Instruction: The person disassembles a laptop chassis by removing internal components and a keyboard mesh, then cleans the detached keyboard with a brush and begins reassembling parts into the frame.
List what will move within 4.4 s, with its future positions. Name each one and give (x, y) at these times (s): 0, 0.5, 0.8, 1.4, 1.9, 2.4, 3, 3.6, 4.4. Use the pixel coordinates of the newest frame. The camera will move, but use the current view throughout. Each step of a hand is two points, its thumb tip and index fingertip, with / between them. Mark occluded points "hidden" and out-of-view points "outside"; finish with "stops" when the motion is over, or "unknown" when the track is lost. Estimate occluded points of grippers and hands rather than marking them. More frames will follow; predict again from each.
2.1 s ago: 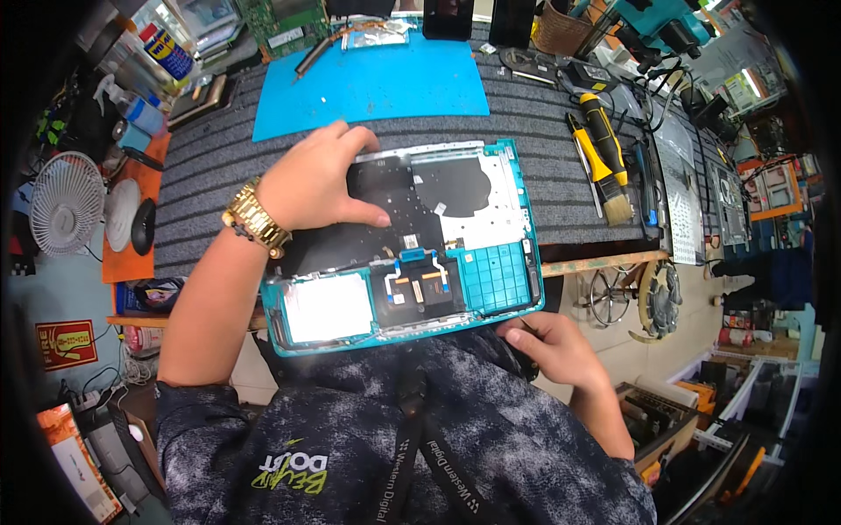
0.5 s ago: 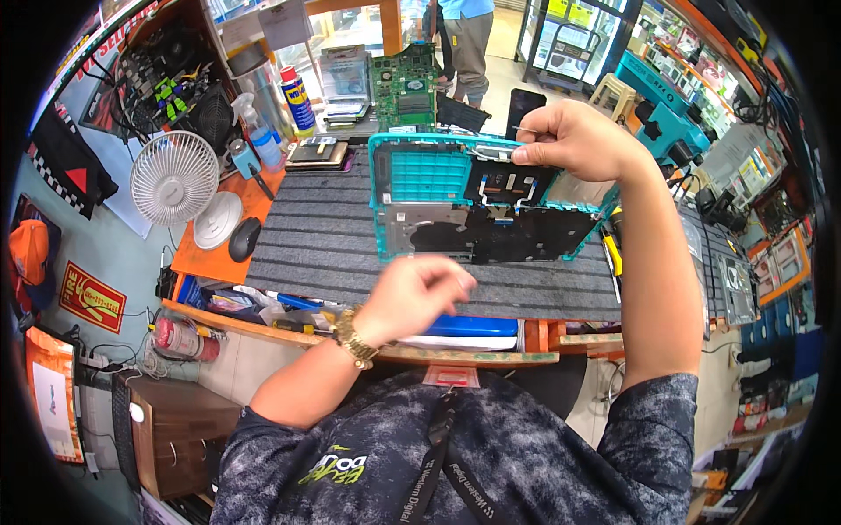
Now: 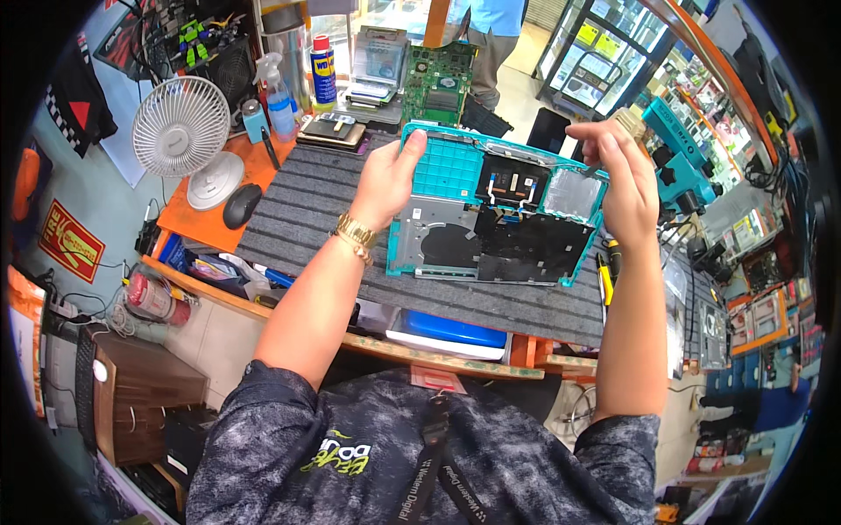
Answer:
teal laptop chassis: (497, 210) (484, 210) (478, 209) (478, 210) (478, 211) (486, 215) (495, 220) (493, 225) (487, 228)
metal keyboard backplate with black film: (489, 243) (475, 246) (471, 246) (471, 245) (469, 245) (481, 245) (484, 252) (482, 254) (480, 259)
left hand: (419, 134)/(430, 159) (415, 137)/(429, 161) (418, 140)/(424, 169) (412, 138)/(418, 175) (393, 133)/(404, 175) (393, 133)/(411, 169) (378, 145)/(400, 138) (371, 135)/(407, 138) (375, 158)/(371, 128)
right hand: (604, 136)/(577, 138) (474, 206)/(470, 196) (467, 210)/(461, 198) (466, 188)/(469, 186) (458, 181)/(463, 194) (507, 181)/(508, 183) (553, 229)/(553, 223) (561, 248)/(562, 236) (563, 229)/(564, 228)

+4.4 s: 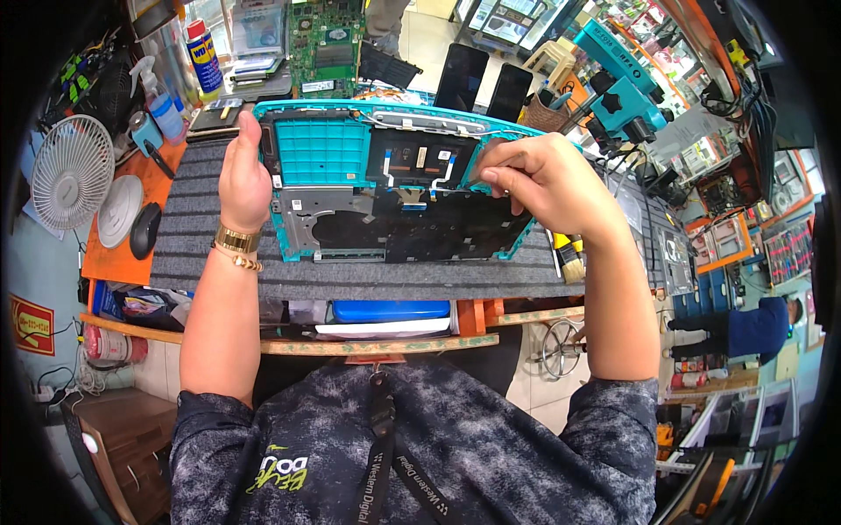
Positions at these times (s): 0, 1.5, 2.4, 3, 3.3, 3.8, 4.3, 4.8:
teal laptop chassis: (405, 188) (407, 187) (407, 183) (410, 183) (411, 181) (405, 184) (398, 282) (396, 293)
metal keyboard backplate with black film: (402, 224) (399, 226) (393, 223) (391, 222) (393, 222) (392, 226) (393, 318) (395, 325)
left hand: (264, 138)/(253, 106) (244, 119)/(277, 150) (273, 120)/(287, 157) (277, 120)/(293, 158) (277, 123)/(297, 155) (281, 109)/(311, 134) (309, 192)/(327, 214) (366, 269)/(359, 240)
right hand: (490, 180)/(492, 178) (496, 177)/(498, 186) (418, 211)/(423, 206) (424, 199)/(430, 196) (424, 197)/(431, 195) (432, 199)/(437, 192) (425, 276)/(425, 265) (407, 273)/(413, 271)

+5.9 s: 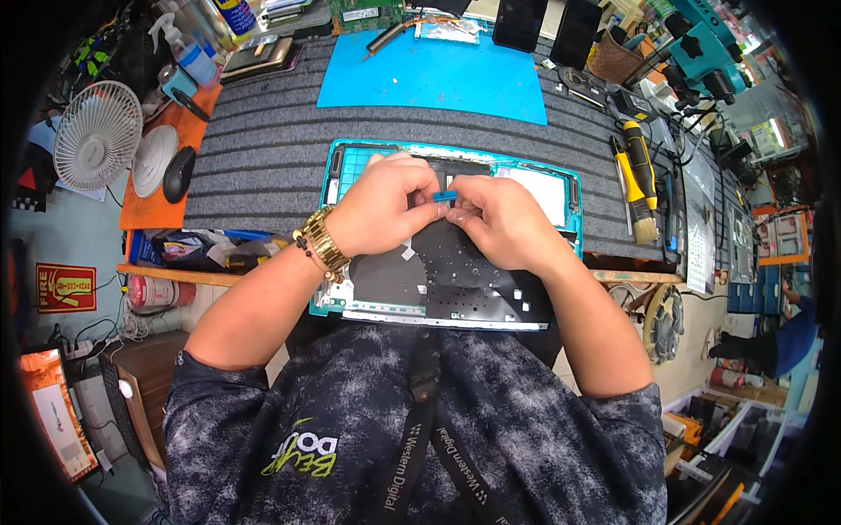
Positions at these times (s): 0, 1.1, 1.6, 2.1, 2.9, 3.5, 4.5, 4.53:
metal tweezers: hidden hidden hidden hidden (560, 223) (564, 190) (557, 191) (556, 192)
left hand: (441, 214)/(422, 206) (447, 207)/(426, 200) (445, 202)/(425, 198) (448, 202)/(429, 199) (444, 206)/(428, 197) (445, 205)/(429, 198) (491, 252)/(503, 231) (492, 252)/(503, 231)
right hand: (459, 220)/(465, 209) (461, 213)/(475, 209) (455, 207)/(479, 209) (562, 194)/(549, 194) (571, 224)/(566, 223) (554, 206)/(576, 225) stops

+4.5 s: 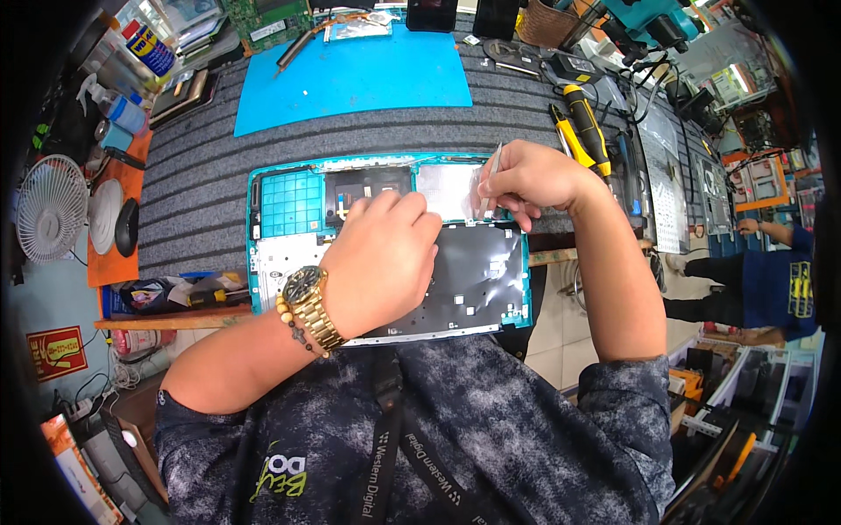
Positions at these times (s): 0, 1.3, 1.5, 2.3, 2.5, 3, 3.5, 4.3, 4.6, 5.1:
metal tweezers: (490, 177) (492, 179) (492, 177) (564, 149) (563, 171) stops
left hand: (424, 255)/(432, 231) (472, 226)/(438, 241) (470, 218)/(438, 230) (457, 232)/(445, 227) (460, 220)/(441, 222) (230, 193)/(239, 175) (260, 272)/(256, 273) (254, 268)/(260, 272) (248, 266)/(257, 269) (257, 273)/(261, 268)
right hand: (491, 192)/(512, 210) (494, 196)/(506, 211) (494, 192)/(510, 208) (571, 163)/(571, 147) (519, 229)/(518, 207) (510, 234)/(505, 225) (512, 229)/(509, 228) (504, 227)/(499, 226) (496, 240)/(493, 232) (501, 248)/(503, 247)

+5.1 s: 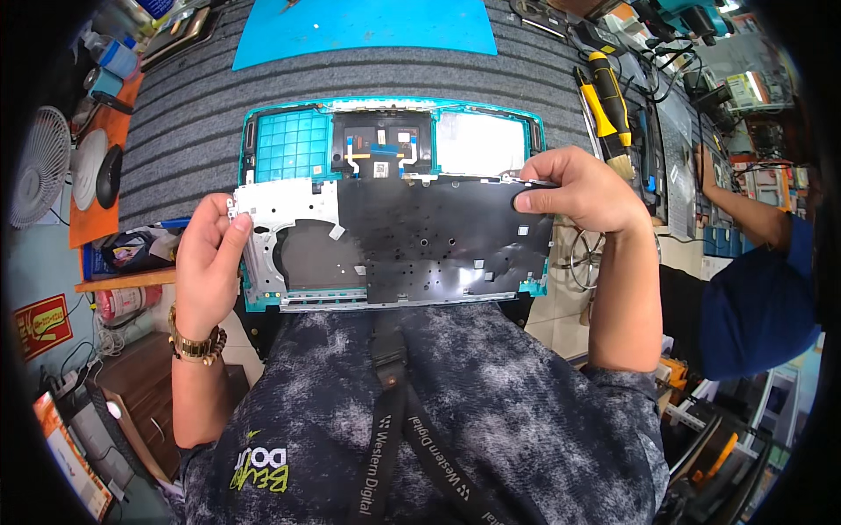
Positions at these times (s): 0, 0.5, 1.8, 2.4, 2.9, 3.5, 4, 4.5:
metal keyboard backplate with black film: (390, 241) (392, 241) (404, 255) (416, 222) (426, 142) (452, 72) (477, 42) (444, 90)
left hand: (245, 218)/(250, 212) (247, 217)/(251, 206) (221, 218)/(246, 196) (198, 174)/(239, 131) (195, 96)/(253, 49) (190, 54)/(260, 48) (231, 85)/(252, 119) (229, 132)/(254, 141)
right hand: (519, 202)/(520, 202) (519, 193)/(520, 199) (538, 173)/(535, 180) (597, 136)/(588, 140) (674, 145)/(644, 117) (635, 153)/(626, 136) (640, 134)/(620, 128) (605, 153)/(587, 148)

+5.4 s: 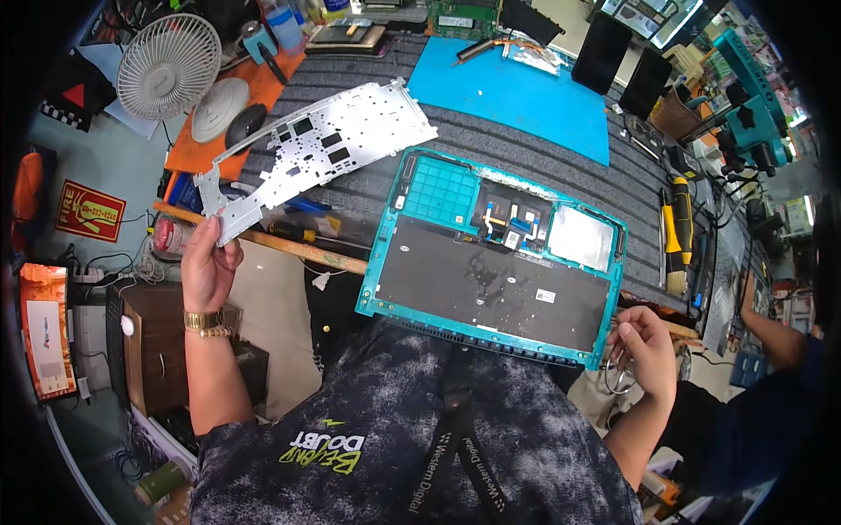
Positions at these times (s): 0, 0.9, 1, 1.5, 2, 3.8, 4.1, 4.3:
teal laptop chassis: (494, 256) (497, 258) (498, 260) (503, 263) (512, 247) (470, 205) (459, 166) (435, 141)
metal keyboard backplate with black film: (313, 151) (325, 150) (332, 148) (339, 157) stops
left hand: (212, 218)/(230, 209) (233, 219)/(229, 227) (270, 228)/(269, 237) (369, 242)/(367, 248) (366, 227)/(373, 235) (358, 190)/(395, 195) (341, 180)/(381, 176) (326, 173)/(347, 155)
right hand: (625, 326)/(624, 321) (600, 333)/(592, 337) (600, 333)/(592, 334) (620, 324)/(603, 316) (638, 320)/(612, 316) (653, 347)/(624, 347) (581, 414)/(578, 418) (560, 409)/(561, 411)

